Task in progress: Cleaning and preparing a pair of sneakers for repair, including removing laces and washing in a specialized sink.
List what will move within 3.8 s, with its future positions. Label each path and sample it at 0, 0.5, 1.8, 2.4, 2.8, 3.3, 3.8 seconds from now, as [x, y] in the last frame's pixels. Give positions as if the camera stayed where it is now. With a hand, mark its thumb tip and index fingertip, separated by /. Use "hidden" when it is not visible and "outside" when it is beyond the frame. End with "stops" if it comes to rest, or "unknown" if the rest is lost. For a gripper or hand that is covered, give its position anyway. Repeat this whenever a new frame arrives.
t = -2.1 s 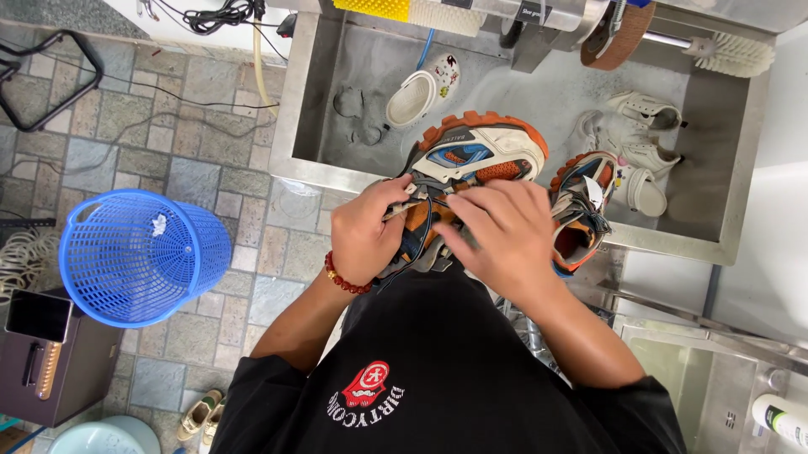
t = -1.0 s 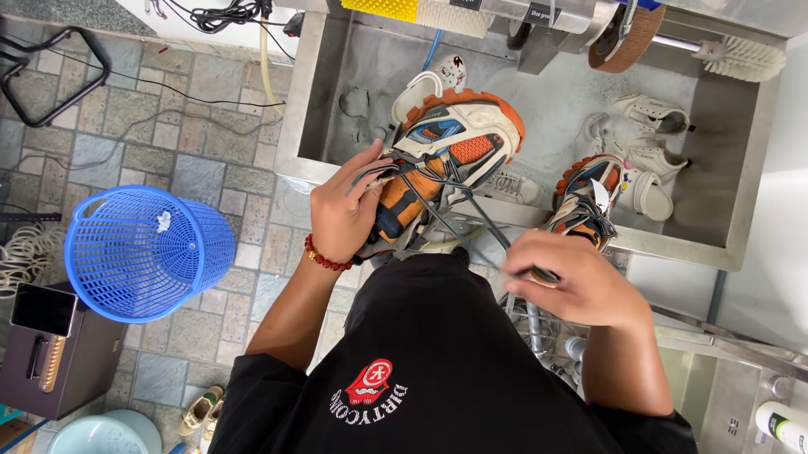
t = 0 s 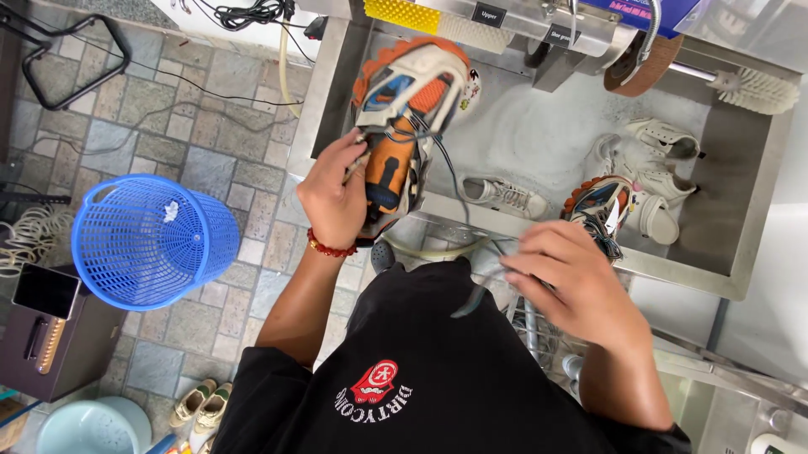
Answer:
orange, white and blue sneaker: [401, 132] [447, 149] [464, 158] [458, 170] [452, 172] [430, 161] [450, 158]
dark shoelace: [461, 208] [437, 173] [505, 166] [519, 174] [483, 189] [511, 197] [464, 173]
left hand: [358, 160]/[360, 144] [394, 187]/[397, 177] [400, 189]/[407, 178] [401, 196]/[407, 189] [396, 202]/[404, 192] [373, 195]/[378, 185] [400, 202]/[404, 188]
right hand: [508, 288]/[507, 265] [441, 183]/[452, 169] [549, 155]/[558, 154] [600, 166]/[603, 166] [507, 194]/[534, 167] [584, 160]/[590, 164] [467, 185]/[473, 172]

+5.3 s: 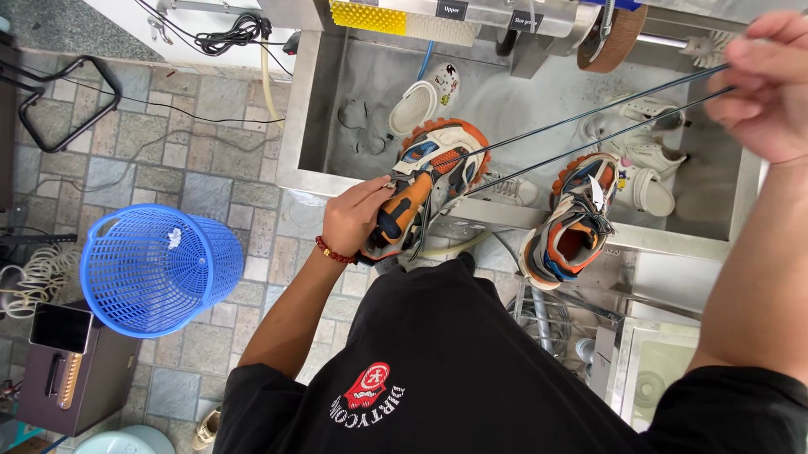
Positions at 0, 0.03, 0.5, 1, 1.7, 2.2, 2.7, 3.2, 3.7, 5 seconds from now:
orange, white and blue sneaker: [423, 187] [424, 186] [405, 196] [410, 203] [436, 210] [438, 200] [437, 200] [443, 201] [377, 211] [412, 203]
dark shoelace: [593, 124] [601, 121] [601, 126] [602, 132] [481, 211] [498, 215] [472, 208] [513, 181] [497, 196] [357, 143]
left hand: [380, 196]/[388, 188] [383, 197]/[390, 188] [362, 211]/[370, 200] [375, 213]/[380, 206] [398, 227]/[405, 221] [397, 220]/[403, 213] [403, 218]/[412, 210] [399, 217]/[403, 208] [342, 232]/[346, 219] [392, 198]/[390, 184]
right hand: [733, 55]/[759, 41] [750, 46]/[777, 28] unknown

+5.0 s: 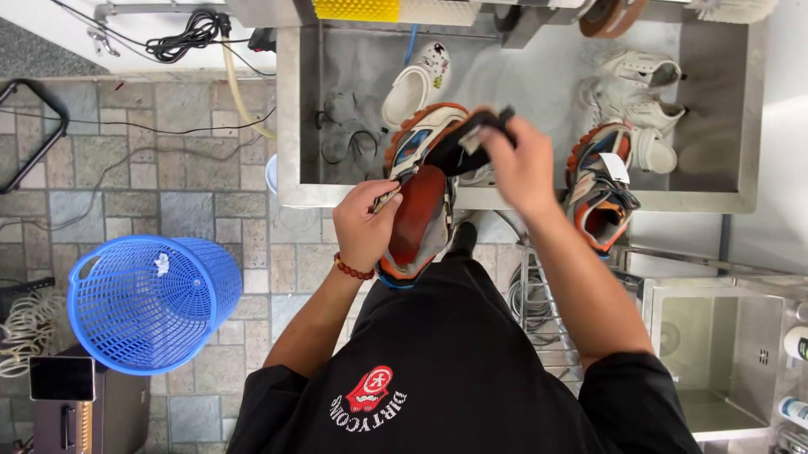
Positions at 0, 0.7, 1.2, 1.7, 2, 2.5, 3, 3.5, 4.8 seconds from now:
orange, white and blue sneaker: [419, 195] [433, 153] [441, 157] [408, 158] [406, 151] [367, 150] [355, 157] [366, 157] [375, 159]
red and blue insole: [417, 214] [444, 179] [425, 194] [413, 203] [418, 183] [457, 218] [504, 175] [541, 81] hidden
left hand: [397, 194]/[393, 180] [422, 157]/[415, 145] [443, 183]/[444, 176] [399, 177]/[401, 170] [385, 164]/[384, 159] [351, 151]/[345, 144] [335, 160]/[327, 155] [344, 163]/[334, 160] [355, 167]/[346, 163]
right hand: [485, 135]/[486, 129] [463, 179]/[469, 161] [427, 182]/[422, 166] [412, 172]/[408, 162] [421, 169]/[418, 155] [465, 221]/[464, 217] [514, 186]/[513, 182] [552, 86]/[554, 73] [520, 65]/[523, 65]

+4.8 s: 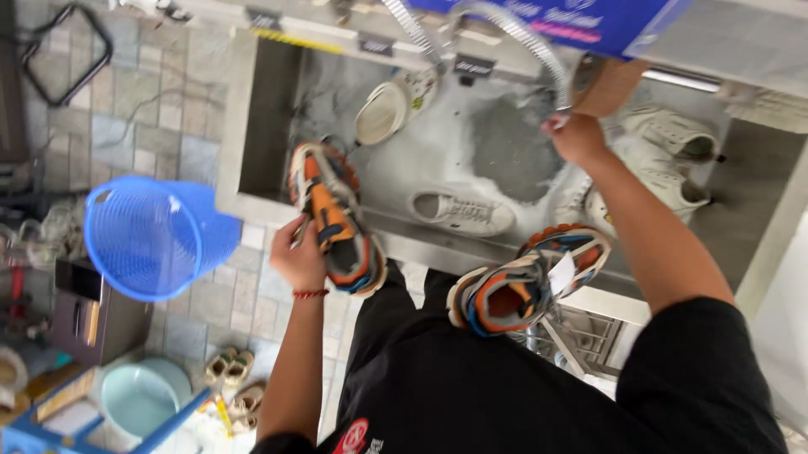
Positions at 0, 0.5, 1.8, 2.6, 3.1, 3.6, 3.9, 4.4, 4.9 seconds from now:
orange, white and blue sneaker: [335, 217] [356, 208] [468, 136] [504, 152] [493, 146] [491, 160] [488, 162] [494, 177] [510, 160]
left hand: [310, 223]/[302, 217] [345, 210]/[339, 200] [382, 196]/[371, 172] [355, 199]/[355, 189] [354, 199]/[357, 193] [353, 201]/[355, 195] stops
right hand: [541, 128]/[547, 126] [384, 245]/[378, 219] [496, 149]/[502, 131] [515, 179]/[494, 152] [505, 173]/[477, 150] [515, 167]/[504, 135] [529, 173]/[517, 147] [519, 176]/[525, 165] [546, 139]/[555, 132]

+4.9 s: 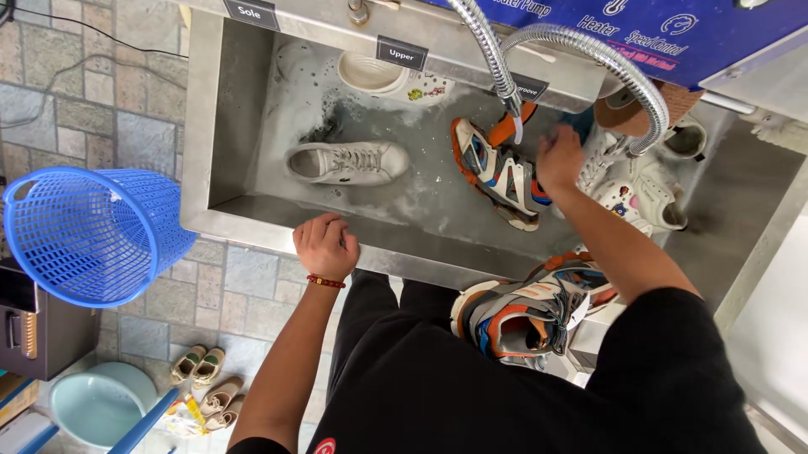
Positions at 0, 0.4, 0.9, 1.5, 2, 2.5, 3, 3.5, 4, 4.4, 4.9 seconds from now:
orange, white and blue sneaker: [500, 170] [501, 158] [501, 158] [491, 160] [504, 179] [507, 206] [588, 159] [533, 203] [527, 205] stops
left hand: [343, 232]/[345, 229] [344, 233]/[346, 229] [344, 232]/[345, 229] [342, 229]/[342, 227] [342, 229]/[341, 226] [344, 233]/[344, 231] [348, 230]/[352, 227] [346, 228]/[350, 227] [348, 224]/[350, 221] [351, 215]/[351, 209] [497, 205]/[502, 162]
right hand: [538, 151]/[547, 144] [502, 188]/[510, 137] [506, 169]/[531, 119] [496, 194]/[514, 124] [505, 210]/[509, 150] [522, 226]/[523, 179] [579, 191]/[607, 153] [544, 226]/[552, 175] [597, 178]/[605, 191] [618, 235]/[627, 225] [590, 215]/[613, 192]

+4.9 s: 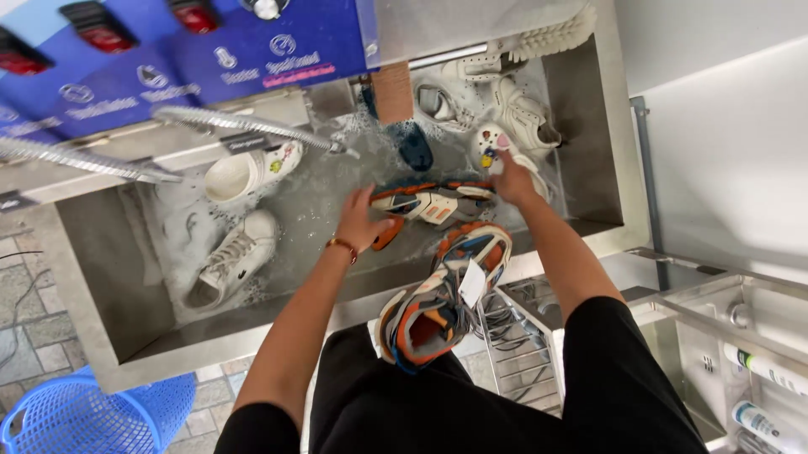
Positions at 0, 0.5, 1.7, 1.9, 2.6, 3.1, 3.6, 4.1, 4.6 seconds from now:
orange, white and blue sneaker: [432, 204] [439, 206] [501, 197] [508, 197] [514, 200] [522, 173] [544, 117] [549, 116] [501, 155]
white clog with charms: [505, 160] [462, 127] [374, 143] stops
left hand: [389, 220]/[372, 182] [402, 230]/[401, 209] [458, 218]/[460, 186] [432, 230]/[433, 194] [358, 201]/[347, 191] [363, 221]/[356, 212] [374, 222]/[374, 201] [383, 220]/[380, 205] [407, 207]/[402, 190]
right hand: [491, 178]/[499, 148] [445, 161]/[425, 142] [487, 202]/[479, 162] [503, 224]/[480, 181] [517, 224]/[503, 176] [517, 198]/[532, 145] [530, 112]/[582, 87] [535, 101]/[583, 73] [506, 140]/[522, 132]

